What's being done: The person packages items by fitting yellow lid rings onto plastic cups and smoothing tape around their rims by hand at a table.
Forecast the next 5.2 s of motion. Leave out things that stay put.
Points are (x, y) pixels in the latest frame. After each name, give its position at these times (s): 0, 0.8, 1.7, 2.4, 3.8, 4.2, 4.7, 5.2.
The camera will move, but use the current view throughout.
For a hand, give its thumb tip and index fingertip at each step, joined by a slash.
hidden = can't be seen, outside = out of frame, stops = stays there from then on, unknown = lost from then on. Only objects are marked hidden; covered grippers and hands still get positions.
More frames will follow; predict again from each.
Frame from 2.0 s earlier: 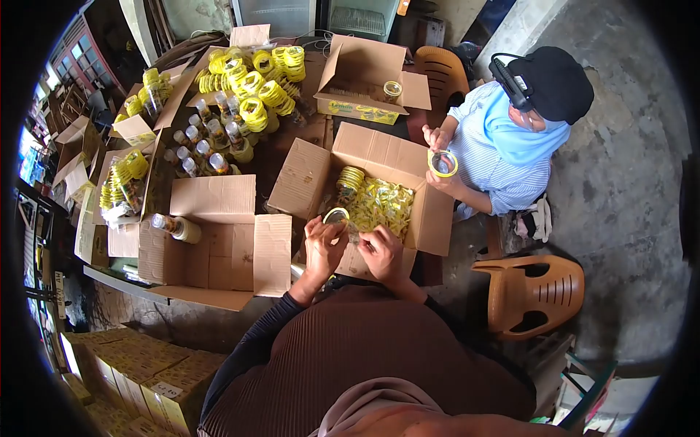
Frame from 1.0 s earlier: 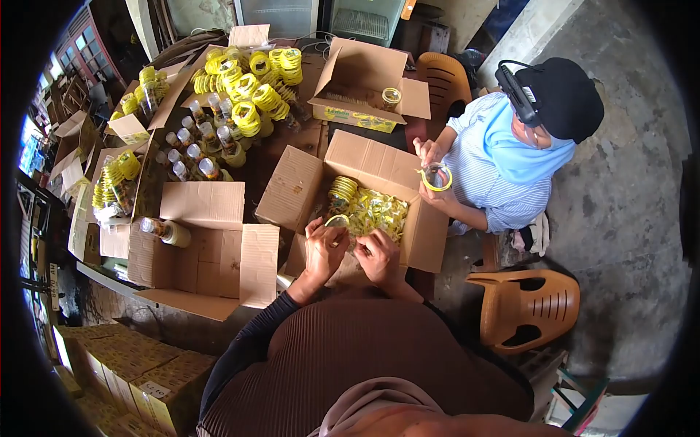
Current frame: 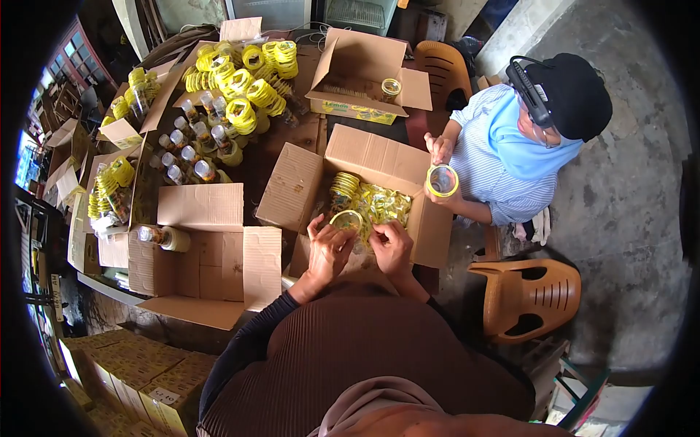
clear printed plastic cup: (346, 225) (353, 231) (344, 230) (343, 227) (347, 228) (338, 230) (342, 228) (308, 208)
left hand: (352, 236)/(353, 232) (354, 243)/(358, 238) (350, 238)/(351, 229) (350, 236)/(351, 230) (343, 247)/(353, 240) (334, 242)/(343, 236) (323, 229)/(324, 224) (284, 215)/(291, 218)

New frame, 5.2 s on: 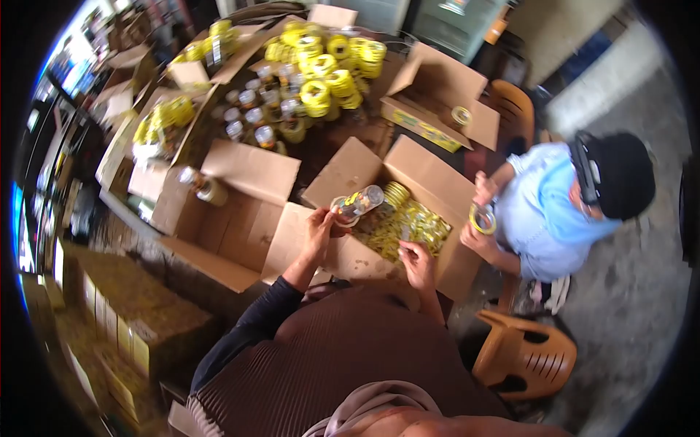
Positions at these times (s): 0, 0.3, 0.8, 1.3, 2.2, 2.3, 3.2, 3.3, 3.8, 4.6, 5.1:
clear printed plastic cup: (358, 204) (251, 175) (176, 166) (187, 174) (195, 173) stops
small metal blade: (406, 235) (402, 235) (394, 238) (394, 239) (396, 244) (399, 246) (412, 252) (417, 248) hidden hidden hidden
stack of yellow-rimmed plastic cups: (393, 198) (393, 198) (393, 198) (393, 198) (393, 198) (393, 198) (389, 203) (391, 208) (379, 244) (362, 247) (384, 213)
left hand: (333, 204)/(338, 208) (239, 185)/(242, 183) (174, 175)/(176, 174) (186, 193)/(181, 197) (193, 163)/(184, 160) (199, 152)/(189, 149) (374, 221)/(367, 206) (370, 224)/(366, 209) (352, 252)/(358, 230) (373, 262)/(386, 231) (388, 229)/(389, 188)
right hand: (400, 249)/(401, 240) (399, 250)/(399, 242) (393, 252)/(392, 245) (393, 252)/(392, 245) (393, 256)/(393, 251) (396, 258)/(396, 253) (409, 265)/(409, 259) (412, 260)/(414, 253) (404, 254)/(410, 250) (410, 262)/(413, 262) (428, 268)/(426, 270)

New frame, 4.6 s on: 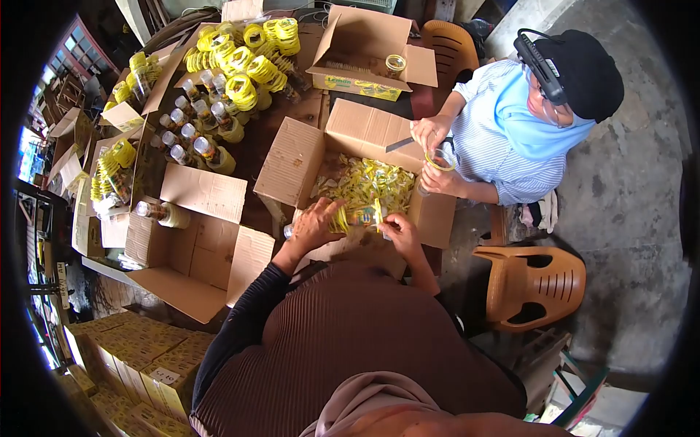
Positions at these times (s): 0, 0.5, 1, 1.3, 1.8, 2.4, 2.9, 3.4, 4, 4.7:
small metal blade: hidden hidden hidden hidden hidden (397, 226) (394, 220) (336, 235) stops
stack of yellow-rimmed plastic cups: (326, 222) (337, 181) (332, 178) stops
plastic cup with yellow foil rim: (369, 216) (381, 216) (371, 221) (361, 224) (377, 224) (366, 220) (349, 214) (294, 201) (312, 221) (352, 245)
plastic cup with yellow foil rim: hidden (365, 212) (358, 219) (347, 223) (333, 219) (338, 159) (338, 159) (338, 159) (338, 159) hidden
left hand: (341, 233)/(343, 198) (345, 195)/(333, 154) (359, 234)/(366, 208) (348, 234)/(355, 210) (330, 230)/(334, 205) (372, 233)/(367, 198) (345, 231)/(341, 202) (305, 214)/(289, 197) (319, 233)/(303, 208) (361, 266)/(354, 236)
right hand: (378, 222)/(382, 221) (400, 223)/(400, 225) (383, 227)/(386, 227) (373, 228)/(374, 229) (391, 225)/(392, 226) (392, 231)/(395, 231) (392, 232)/(390, 227) (346, 238)/(346, 230) (347, 222)/(351, 214) (356, 234)/(363, 229)

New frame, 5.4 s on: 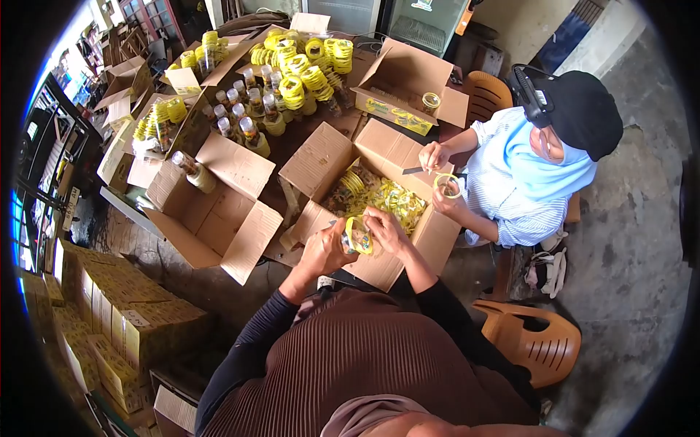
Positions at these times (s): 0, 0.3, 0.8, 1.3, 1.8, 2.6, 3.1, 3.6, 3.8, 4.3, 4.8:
plastic cup with yellow foil rim: (357, 236) (357, 230) (362, 222) (348, 225) (344, 237) (351, 240) (359, 236) (349, 230) (354, 234) (360, 236) (354, 229)
left hand: (353, 249)/(346, 225) (358, 257)/(356, 217) (363, 241)/(364, 214) (349, 238)/(348, 213) (335, 252)/(345, 232) (348, 249)/(352, 222) (363, 249)/(361, 227) (365, 237)/(351, 220) (368, 241)/(358, 221) (369, 242)/(358, 222) (373, 236)/(357, 216)
right hand: (361, 215)/(369, 220) (356, 213)/(370, 211) (361, 196)/(375, 202) (351, 199)/(360, 204) (354, 224)/(361, 217) (372, 211)/(375, 218) (387, 199)/(382, 206) (416, 189)/(413, 195) (385, 198)/(390, 195) (364, 214)/(365, 210) (379, 201)/(379, 202)

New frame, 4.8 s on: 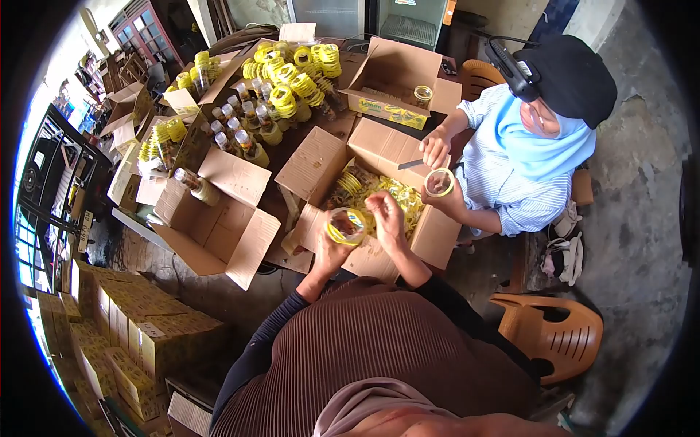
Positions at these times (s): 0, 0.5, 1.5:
plastic cup with yellow foil rim: (345, 227) (352, 225) (366, 236)
left hand: (365, 233)/(347, 214) (365, 236)/(349, 209) (367, 243)/(362, 222)
right hand: (366, 197)/(368, 198) (382, 203)/(379, 189) (368, 221)/(376, 218)

